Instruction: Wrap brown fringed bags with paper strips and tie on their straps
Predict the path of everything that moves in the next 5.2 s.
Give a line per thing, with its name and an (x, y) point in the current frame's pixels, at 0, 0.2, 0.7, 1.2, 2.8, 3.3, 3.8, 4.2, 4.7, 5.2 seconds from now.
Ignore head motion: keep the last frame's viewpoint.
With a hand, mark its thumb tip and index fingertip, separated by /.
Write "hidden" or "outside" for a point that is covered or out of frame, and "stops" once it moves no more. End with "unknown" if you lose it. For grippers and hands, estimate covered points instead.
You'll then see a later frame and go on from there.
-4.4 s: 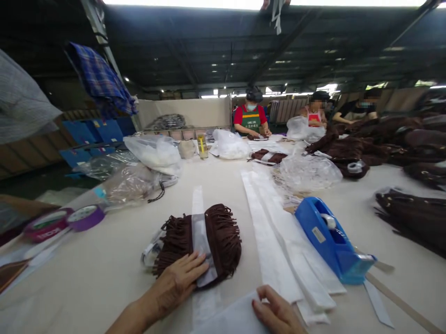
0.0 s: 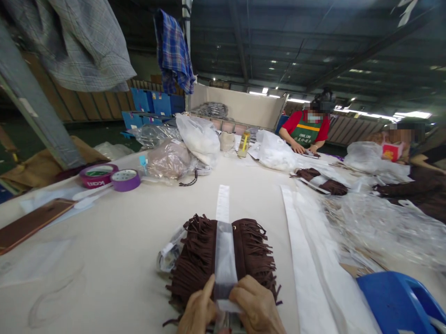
brown fringed bag: (223, 264) (223, 266) (224, 267) (223, 268) hidden hidden (222, 273) (220, 272) stops
piece of clear tape: hidden hidden hidden hidden outside outside outside outside (232, 274) (234, 299)
left hand: (220, 322)/(208, 277) (220, 312)/(216, 279) (225, 319)/(229, 305) (231, 324)/(230, 304) unknown
right hand: (235, 297)/(230, 308) (228, 289)/(230, 299) (228, 289)/(231, 300) (226, 279)/(230, 286) outside outside outside (249, 310)/(250, 317) (235, 274)/(237, 277) (236, 294)/(237, 297)

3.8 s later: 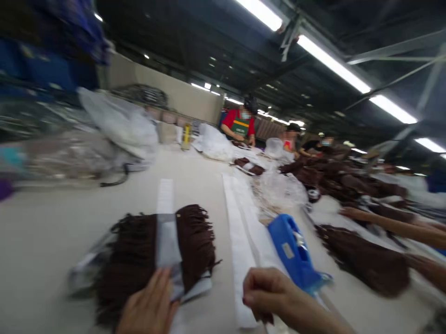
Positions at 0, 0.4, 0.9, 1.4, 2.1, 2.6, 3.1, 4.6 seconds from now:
translucent paper wrapping strip: (168, 250) (164, 249) stops
piece of clear tape: (275, 275) (230, 265) (164, 250) (169, 271) hidden hidden hidden (175, 306)
right hand: (240, 293)/(245, 299) (185, 273)/(186, 278) (167, 248)/(170, 250) (170, 266)/(173, 268) (172, 296)/(177, 302) (180, 301)/(190, 304) (175, 305)/(184, 304) (181, 311)/(184, 311)

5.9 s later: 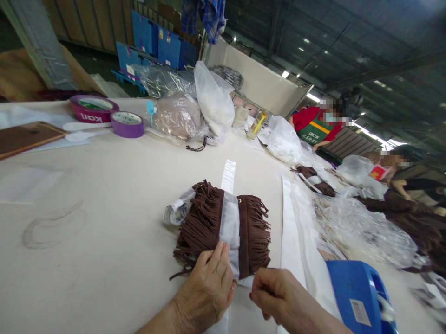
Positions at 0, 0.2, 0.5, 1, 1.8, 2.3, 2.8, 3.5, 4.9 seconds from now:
brown fringed bag: (224, 233) (224, 232) (224, 233) (224, 232) (223, 236) (223, 234) (222, 233) (233, 236) (232, 240)
translucent paper wrapping strip: (230, 228) (230, 228) (230, 229) (230, 227) (229, 219) (229, 233) (230, 226) (234, 238) (230, 234)
piece of clear tape: (245, 287) (246, 287) hidden hidden (226, 238) (228, 233) (229, 231) hidden hidden
left hand: (237, 281)/(234, 259) (236, 281)/(233, 259) (232, 280)/(232, 260) (231, 279)/(232, 259) (227, 269)/(229, 265) (226, 269)/(230, 263) (226, 270)/(230, 262) (211, 262)/(213, 251) (207, 215)/(214, 217)
right hand: (254, 296)/(257, 306) (253, 297)/(256, 302) (259, 305)/(262, 310) (256, 272)/(257, 282) (231, 234)/(232, 235) (229, 232)/(231, 218) (239, 235)/(230, 230) (241, 270)/(239, 265) (226, 249)/(228, 240)

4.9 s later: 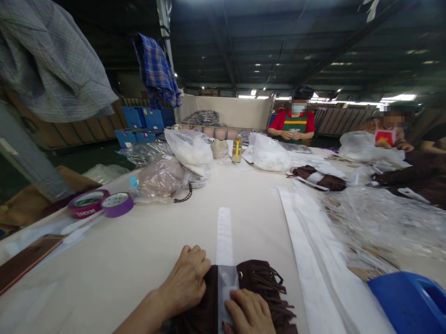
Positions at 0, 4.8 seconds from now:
left hand: (195, 279)/(204, 278) (299, 292)/(283, 261)
right hand: (226, 316)/(226, 302) (379, 273)/(367, 272)

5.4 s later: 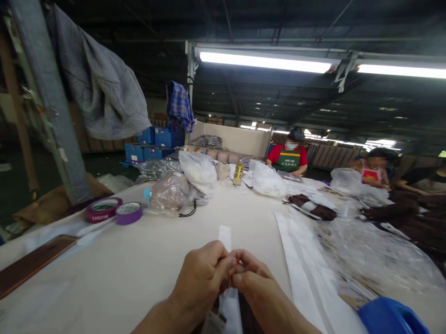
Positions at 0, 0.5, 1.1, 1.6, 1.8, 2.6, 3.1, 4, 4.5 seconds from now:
brown fringed bag: (233, 317) (233, 317) (206, 307) (207, 309) (207, 311) (213, 315) stops
thin white tie: (231, 271) (211, 246) hidden hidden hidden (186, 278) (178, 275) stops
left hand: (231, 256)/(226, 271) (206, 237)/(200, 259) (180, 292)/(186, 291) (176, 286)/(178, 291) (175, 280)/(178, 286) (179, 280)/(179, 294) (170, 276)/(165, 295) (165, 275)/(163, 293) (176, 273)/(178, 273)
right hand: (234, 276)/(230, 266) (214, 244)/(214, 254) (198, 264)/(196, 273) (193, 269)/(192, 276) (193, 273)/(191, 281) (190, 273)/(187, 281) (192, 274)/(185, 271) (182, 275)/(177, 279) (183, 273)/(178, 279)

